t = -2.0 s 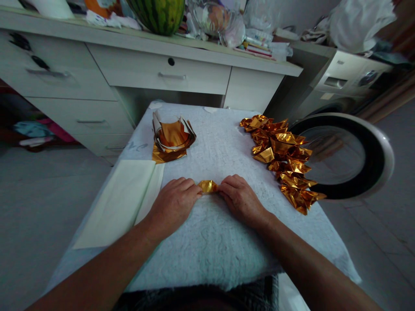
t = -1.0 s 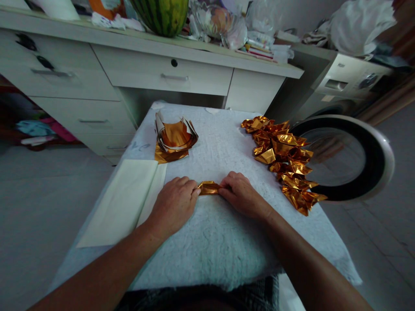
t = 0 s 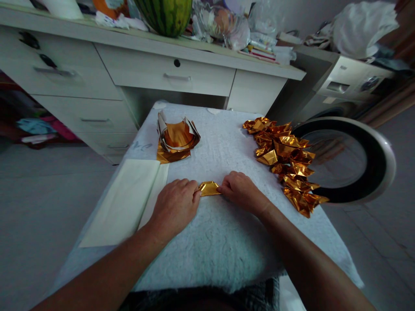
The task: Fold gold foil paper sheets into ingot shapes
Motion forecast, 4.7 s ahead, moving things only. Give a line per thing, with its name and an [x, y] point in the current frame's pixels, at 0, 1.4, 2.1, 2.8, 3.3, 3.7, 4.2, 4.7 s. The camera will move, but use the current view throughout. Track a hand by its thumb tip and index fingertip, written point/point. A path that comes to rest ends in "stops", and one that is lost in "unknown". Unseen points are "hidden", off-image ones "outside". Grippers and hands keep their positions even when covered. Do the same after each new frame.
gold foil paper ingot: [209, 188] [208, 186] [213, 186] [215, 184] [215, 181] [216, 182] [213, 183] [213, 188]
left hand: [198, 191]/[195, 197] [204, 190]/[204, 186] [206, 188]/[208, 192] [205, 189]/[203, 199] [203, 190]/[203, 183] [203, 189]/[201, 189] [201, 188]/[199, 188] [198, 193]/[211, 192]
right hand: [219, 186]/[225, 192] [218, 186]/[218, 181] [220, 186]/[222, 189] [222, 183]/[226, 190] [225, 180]/[228, 186] [224, 181]/[227, 187] [220, 184]/[221, 188] [220, 185]/[222, 181]

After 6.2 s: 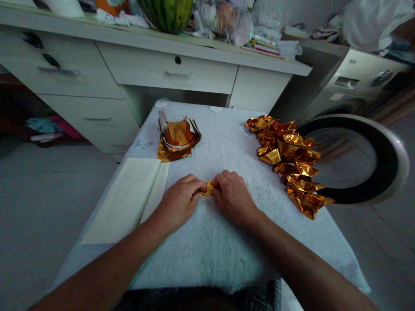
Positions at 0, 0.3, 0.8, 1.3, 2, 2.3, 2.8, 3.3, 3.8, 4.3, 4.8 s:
left hand: [200, 192]/[207, 195] [194, 189]/[203, 191] [199, 192]/[204, 187] [202, 193]/[209, 189] [198, 192]/[208, 192] [198, 192]/[208, 192] [199, 192]/[209, 192] [211, 196]/[207, 194] [201, 192]/[207, 187] [192, 193]/[207, 183] [191, 193]/[205, 185]
right hand: [214, 188]/[214, 189] [207, 190]/[215, 189] [205, 191]/[215, 189] [206, 191]/[215, 188] [213, 189]/[215, 187] [220, 188]/[219, 182] [230, 189]/[223, 180] [222, 185]/[219, 185] [217, 189]/[212, 190] [211, 192]/[213, 189] [218, 190]/[213, 186]

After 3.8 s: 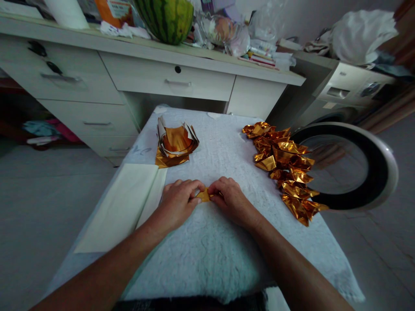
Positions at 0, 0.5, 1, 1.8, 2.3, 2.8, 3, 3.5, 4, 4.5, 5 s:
gold foil paper ingot: [204, 196] [203, 196] [203, 196] [205, 190] [204, 191] [205, 191] [204, 191] [203, 194] [204, 190] [206, 185] [206, 186]
left hand: [197, 198]/[204, 193] [188, 199]/[204, 189] [188, 200]/[202, 191] [200, 194]/[204, 191] [197, 193]/[204, 189] [197, 191]/[201, 191] [195, 187]/[198, 192] [191, 183]/[191, 195] [191, 179]/[194, 186] [194, 181]/[198, 175] [196, 185]/[199, 182]
right hand: [213, 195]/[209, 196] [207, 198]/[209, 195] [215, 196]/[209, 192] [217, 196]/[213, 197] [217, 194]/[212, 194] [216, 191]/[213, 192] [215, 194]/[211, 191] [218, 195]/[212, 194] [216, 194]/[216, 187] [222, 190]/[221, 183] [225, 187]/[222, 185]

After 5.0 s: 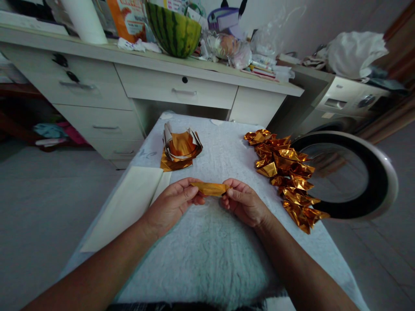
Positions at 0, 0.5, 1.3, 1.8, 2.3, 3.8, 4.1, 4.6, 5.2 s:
gold foil paper ingot: [209, 189] [211, 189] [212, 190] [211, 192] [212, 191] [218, 192] [217, 194] [212, 194] [209, 195]
left hand: [200, 189]/[203, 185] [199, 190]/[199, 191] [201, 191]/[198, 191] [204, 195]/[200, 193] [204, 191]/[203, 190] [205, 204]/[211, 208] [209, 209]/[211, 208] [203, 196]/[205, 189] [201, 193]/[206, 192]
right hand: [228, 191]/[224, 189] [226, 192]/[224, 190] [227, 193]/[224, 193] [223, 196]/[222, 192] [224, 194]/[225, 190] [229, 181]/[224, 179] [224, 187]/[225, 186] [221, 191]/[222, 189] [218, 194]/[218, 194]

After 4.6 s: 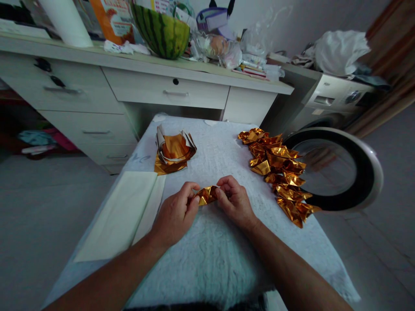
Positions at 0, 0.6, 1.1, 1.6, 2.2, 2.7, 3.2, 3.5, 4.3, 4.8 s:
gold foil paper ingot: [207, 195] [204, 196] [204, 196] [208, 193] [236, 168] [289, 148] [317, 189] hidden hidden hidden
left hand: [198, 198]/[200, 191] [196, 195]/[201, 193] [196, 193]/[200, 192] [198, 191]/[201, 190] [202, 195]/[201, 190] [203, 199]/[204, 193] [201, 201]/[204, 194] [201, 201]/[204, 195] [200, 201]/[205, 196] [191, 189]/[193, 186]
right hand: [216, 192]/[217, 190] [214, 195]/[213, 195] [214, 195]/[213, 194] [217, 193]/[218, 190] [243, 174]/[247, 173] [278, 158]/[288, 154] [275, 161]/[286, 154] [246, 170]/[247, 164] [226, 180]/[224, 179] [192, 154]/[198, 143]

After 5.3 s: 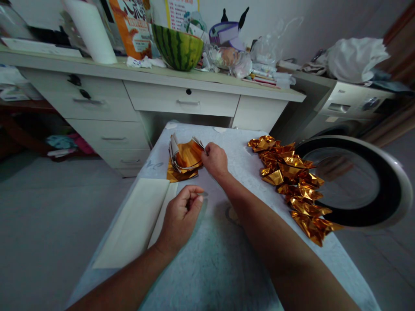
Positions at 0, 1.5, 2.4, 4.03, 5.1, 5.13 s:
left hand: [202, 197]/[202, 193] [204, 199]/[205, 196] [194, 192]/[195, 188] unknown
right hand: [205, 152]/[204, 154] [211, 155]/[208, 150] [200, 167]/[197, 165] [203, 179]/[195, 177] [224, 187]/[218, 185] [224, 187]/[218, 185]

